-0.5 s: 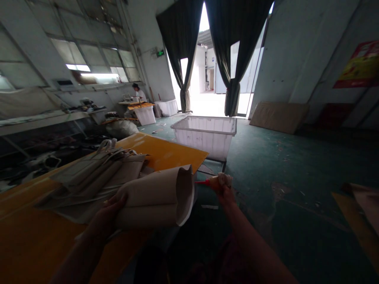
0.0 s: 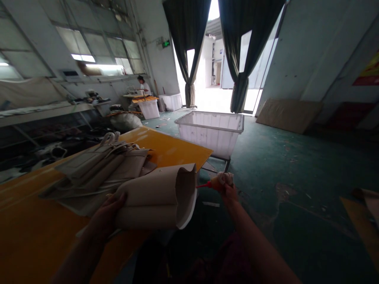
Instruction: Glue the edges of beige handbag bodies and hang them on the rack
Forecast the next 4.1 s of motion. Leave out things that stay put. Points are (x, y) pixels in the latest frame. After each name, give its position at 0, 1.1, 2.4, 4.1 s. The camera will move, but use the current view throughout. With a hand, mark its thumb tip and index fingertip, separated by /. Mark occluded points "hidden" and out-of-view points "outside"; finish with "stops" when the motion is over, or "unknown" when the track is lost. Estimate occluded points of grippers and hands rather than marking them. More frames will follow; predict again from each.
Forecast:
glue squeeze bottle with red nozzle and rag: (219, 182) (219, 214) hidden hidden
beige handbag body: (157, 199) (158, 207) (160, 212) (166, 209)
left hand: (131, 196)/(130, 191) (133, 209)/(132, 204) (149, 203)/(152, 199) (143, 203)/(140, 207)
right hand: (221, 180)/(225, 177) (224, 210)/(227, 201) unknown

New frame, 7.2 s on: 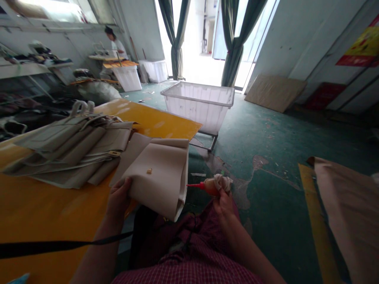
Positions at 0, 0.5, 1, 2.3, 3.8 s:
glue squeeze bottle with red nozzle and rag: (213, 185) (213, 192) (214, 199) stops

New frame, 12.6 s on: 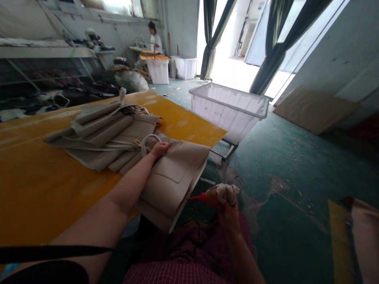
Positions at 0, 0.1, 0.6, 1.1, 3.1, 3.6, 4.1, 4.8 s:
glue squeeze bottle with red nozzle and rag: (216, 196) (214, 198) (206, 212) (211, 212) hidden (223, 164) stops
beige handbag body: (172, 181) (172, 181) (173, 177) (174, 178) (158, 151) (155, 151) (158, 153) (160, 155)
left hand: (175, 143)/(165, 150) (175, 143)/(165, 150) (175, 142)/(165, 150) (174, 142)/(165, 150) (150, 171)/(152, 177) (141, 172)/(147, 178) (142, 172)/(149, 177) (145, 172)/(152, 177)
right hand: (220, 197)/(230, 188) (220, 200)/(228, 192) (212, 211)/(220, 202) (217, 211)/(222, 203) unknown

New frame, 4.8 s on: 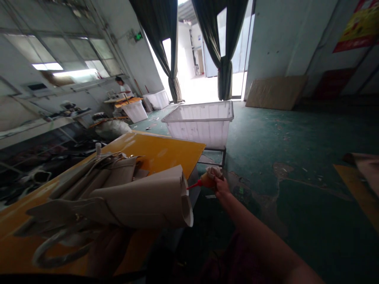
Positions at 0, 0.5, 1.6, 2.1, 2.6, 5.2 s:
glue squeeze bottle with red nozzle and rag: (209, 179) (212, 187) (214, 192) (216, 191) (216, 197) (231, 251)
beige handbag body: (137, 202) (139, 203) (138, 199) (138, 199) (139, 200) (147, 193)
left hand: (125, 229)/(132, 232) (127, 230)/(132, 237) (128, 227)/(127, 235) (129, 228)/(128, 234) (129, 226)/(127, 235) (123, 167)/(121, 171)
right hand: (211, 173)/(215, 172) (213, 178)/(217, 177) (219, 188)/(225, 186) (221, 189)/(227, 183) (220, 195)/(226, 188) (250, 250)/(240, 228)

